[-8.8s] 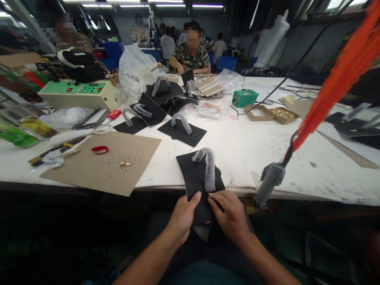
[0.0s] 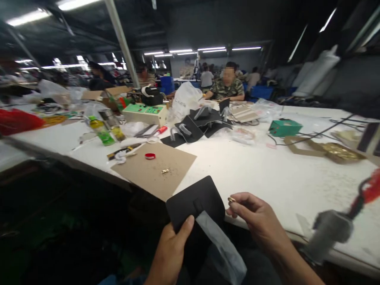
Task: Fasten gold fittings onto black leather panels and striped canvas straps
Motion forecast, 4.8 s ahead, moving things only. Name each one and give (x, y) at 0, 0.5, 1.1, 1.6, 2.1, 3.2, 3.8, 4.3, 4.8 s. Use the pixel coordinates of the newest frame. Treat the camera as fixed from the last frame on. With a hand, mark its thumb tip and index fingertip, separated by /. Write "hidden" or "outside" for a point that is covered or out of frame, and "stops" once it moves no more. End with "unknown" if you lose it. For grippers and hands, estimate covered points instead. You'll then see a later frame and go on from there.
black leather panel with handle and striped back: (199, 230) (249, 230) (263, 244) (255, 232) (249, 228) (240, 223) (239, 240) (256, 264) (265, 260)
small gold fitting: (231, 200) (252, 217) (270, 233) (264, 225) (257, 217) (249, 216) (246, 234) (258, 260) (257, 249)
left hand: (193, 216)/(199, 213) (248, 227)/(246, 225) (263, 243)/(259, 242) (255, 233)/(253, 231) (249, 230)/(249, 228) (244, 239)/(245, 219) outside/(242, 244) (242, 255)/(221, 218) (249, 253)/(254, 250)
right hand: (230, 203)/(229, 200) (254, 219)/(251, 219) (274, 239)/(270, 232) (270, 233)/(269, 231) (260, 222)/(256, 218) (254, 227)/(250, 219) outside/(254, 242) outside/(264, 262) (268, 264)/(258, 250)

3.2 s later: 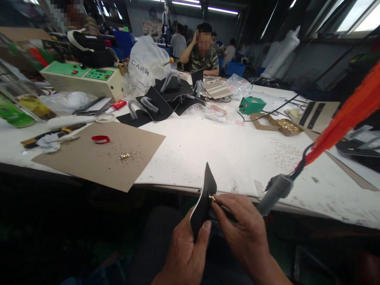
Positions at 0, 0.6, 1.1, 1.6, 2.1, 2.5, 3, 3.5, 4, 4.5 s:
black leather panel with handle and striped back: (204, 206) (200, 226) (215, 247) (224, 238) (213, 222) (214, 223) (211, 203) (212, 197) (211, 206) (209, 221)
small gold fitting: (212, 198) (207, 219) (217, 243) (218, 228) hidden hidden hidden hidden hidden hidden
left hand: (206, 222)/(208, 200) outside/(202, 231) (203, 238)/(181, 207) (210, 234)/(214, 232) (205, 184)/(203, 176) (201, 181)/(195, 157) (207, 180)/(205, 171) (206, 181)/(205, 172) (207, 183)/(206, 174) (207, 189)/(206, 178)
right hand: (216, 207)/(213, 201) (216, 268)/(213, 229) (230, 263)/(222, 247) (227, 240)/(218, 230) (212, 183)/(213, 187) (211, 181)/(213, 183) (236, 187)/(235, 176) (290, 169)/(287, 168) (290, 173)/(287, 176) unknown

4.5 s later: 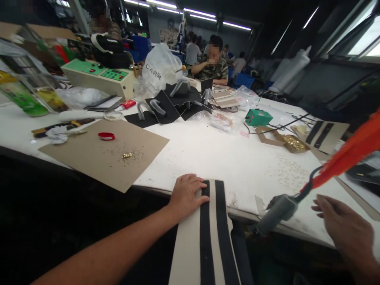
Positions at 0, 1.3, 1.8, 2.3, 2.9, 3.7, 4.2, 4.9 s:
black leather panel with handle and striped back: (205, 235) (200, 210) (204, 205) (204, 225) (206, 233) stops
hanging gray electric screwdriver: (277, 215) (277, 215) (275, 213) (273, 212) (267, 178) (238, 174) (239, 174) (237, 176)

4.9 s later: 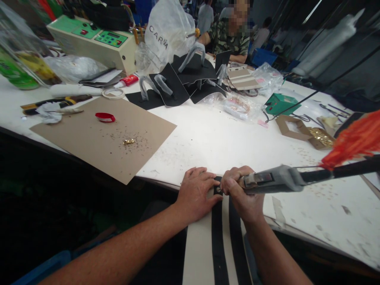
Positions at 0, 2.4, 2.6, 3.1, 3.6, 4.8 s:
black leather panel with handle and striped back: (218, 237) (210, 214) (186, 211) hidden hidden (239, 245)
hanging gray electric screwdriver: (270, 180) (330, 234) stops
small gold fitting: hidden hidden hidden (117, 146) (128, 143) (253, 248)
left hand: (220, 196)/(221, 183) (200, 197)/(202, 185) (148, 208)/(175, 199) unknown

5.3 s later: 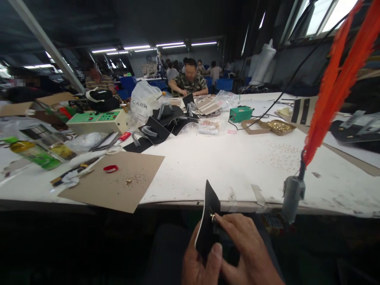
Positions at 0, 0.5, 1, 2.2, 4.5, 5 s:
black leather panel with handle and striped back: (208, 222) (218, 239) (218, 274) (214, 230) (214, 232) (212, 236)
small gold fitting: (213, 216) (218, 233) (218, 266) hidden hidden hidden
left hand: (216, 241)/(211, 219) (221, 279)/(210, 239) (206, 260)/(197, 231) (203, 187)/(198, 170) (211, 199)/(209, 189) (212, 199)/(209, 189)
right hand: (219, 247)/(216, 218) (232, 257)/(221, 237) outside/(221, 263) (212, 189)/(215, 191) unknown

